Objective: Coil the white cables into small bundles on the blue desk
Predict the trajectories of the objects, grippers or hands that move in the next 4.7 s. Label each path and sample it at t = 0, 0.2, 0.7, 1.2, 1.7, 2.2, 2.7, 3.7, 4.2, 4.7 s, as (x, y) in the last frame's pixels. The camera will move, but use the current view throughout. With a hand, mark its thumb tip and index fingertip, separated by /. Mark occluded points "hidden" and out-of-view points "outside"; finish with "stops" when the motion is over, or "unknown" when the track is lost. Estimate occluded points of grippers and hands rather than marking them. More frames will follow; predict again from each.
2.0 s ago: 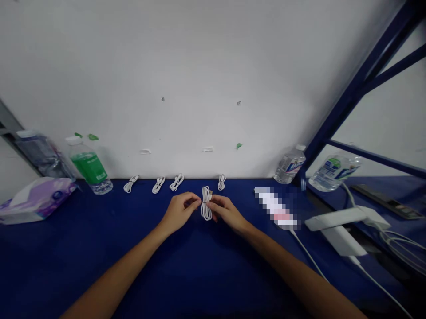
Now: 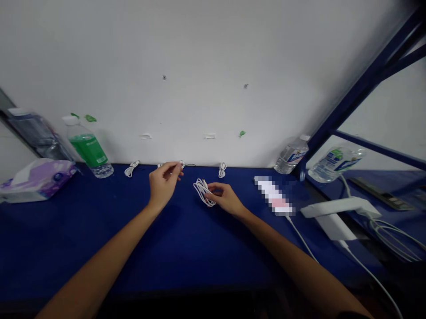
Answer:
white cable: (204, 192) (207, 189) (204, 188) (193, 187) (204, 186) (204, 188) (186, 204) (197, 225) (196, 196) (197, 183)
left hand: (180, 167)/(182, 165) (181, 176)/(183, 175) (205, 193)/(205, 194) (181, 187)/(180, 190) (181, 178)/(187, 179) (182, 177)/(186, 178) unknown
right hand: (204, 196)/(204, 190) (208, 191)/(208, 186) (207, 187)/(208, 189) (228, 172)/(224, 174) (233, 174)/(227, 174) (229, 176)/(223, 177) (307, 172)/(302, 177) (207, 233)/(208, 224) (202, 190)/(205, 197) (203, 177)/(199, 189)

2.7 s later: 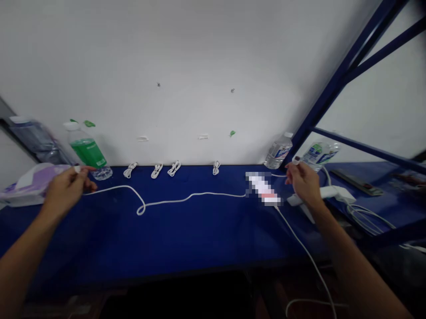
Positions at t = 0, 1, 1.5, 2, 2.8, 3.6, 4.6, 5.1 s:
white cable: (183, 199) (194, 216) (192, 191) (192, 179) (193, 183) (208, 178) (204, 177) (203, 179)
right hand: (288, 163)/(285, 169) (203, 223)/(204, 216) (198, 185)/(200, 192) (197, 173)/(195, 184) (186, 203)/(184, 197) (199, 177)/(206, 187) (200, 182)/(204, 182) (200, 183)/(202, 183)

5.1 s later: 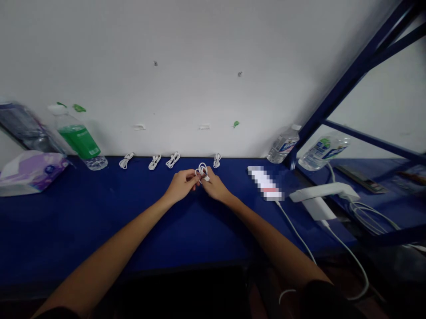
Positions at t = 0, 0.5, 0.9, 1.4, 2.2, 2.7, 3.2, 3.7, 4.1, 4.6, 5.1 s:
white cable: (203, 172) (200, 175) (204, 171) (202, 176) (200, 176) (195, 173) (196, 175) (195, 187) (197, 182) (199, 191) (199, 181)
left hand: (203, 175)/(202, 181) (201, 177)/(199, 178) (195, 173)/(197, 172) (204, 181)/(208, 177) (202, 183)/(206, 174) (198, 182)/(196, 165) (201, 182)/(199, 169) (204, 199)/(210, 171) (201, 189)/(203, 177) (204, 199)/(214, 177) (205, 191)/(207, 177)
right hand: (200, 177)/(203, 176) (196, 185)/(195, 181) (197, 177)/(200, 177) (195, 185)/(199, 186) (198, 189)/(195, 188) (197, 173)/(199, 186) (199, 172)/(202, 186) (195, 181)/(208, 196) (199, 176)/(209, 191) (199, 182)/(208, 199) (197, 175)/(207, 191)

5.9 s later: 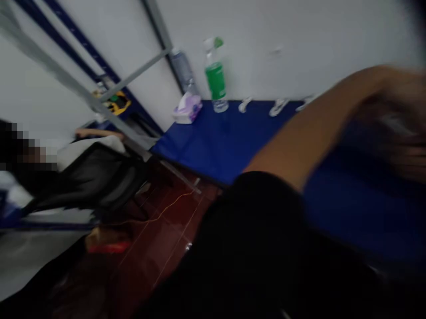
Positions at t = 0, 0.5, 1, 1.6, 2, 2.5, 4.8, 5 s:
white cable: hidden hidden (387, 127) (365, 126) (354, 134) (354, 133) (366, 118) (372, 117)

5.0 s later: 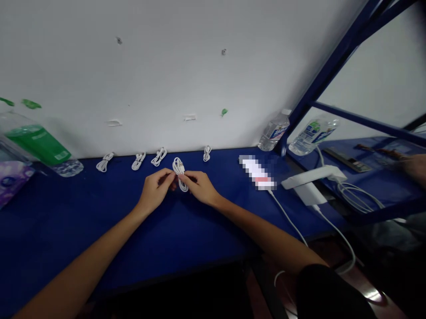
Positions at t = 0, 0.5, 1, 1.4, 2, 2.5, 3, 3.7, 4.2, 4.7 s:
white cable: (180, 175) (180, 177) (179, 172) (181, 174) (183, 173) (178, 176) (182, 173) (181, 185) stops
thin black twist tie: (178, 174) (178, 175) (179, 175) (179, 174) (180, 172) (177, 179) (180, 174) (181, 184) (184, 185) (184, 185)
left hand: (177, 175)/(179, 179) (177, 175)/(176, 174) (175, 175)/(177, 175) (177, 177)/(176, 179) (173, 177)/(178, 172) (176, 177)/(177, 178) (176, 176)/(177, 182) (176, 187)/(177, 191) (164, 198)/(163, 178) unknown
right hand: (180, 175)/(183, 186) (179, 176)/(180, 186) (182, 178)/(179, 177) (179, 176)/(180, 182) (181, 174)/(180, 179) (178, 181)/(176, 180) (179, 177)/(181, 175) (181, 188)/(178, 179) (202, 193)/(202, 171) unknown

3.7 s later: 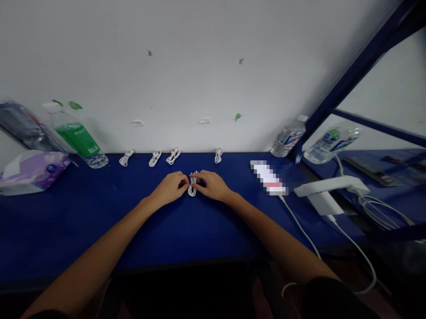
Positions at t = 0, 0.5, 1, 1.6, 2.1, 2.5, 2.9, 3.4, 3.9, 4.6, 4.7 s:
white cable: (192, 184) (195, 183) (195, 183) (195, 184) (195, 156) stops
white cable: (173, 156) (173, 156) (173, 156) (173, 156) (176, 160) (197, 172) (195, 174) (195, 176) (193, 179) (199, 170) (201, 164)
left hand: (189, 185)/(189, 188) (178, 193)/(177, 176) unknown
right hand: (193, 186)/(190, 177) (213, 192)/(214, 172) unknown

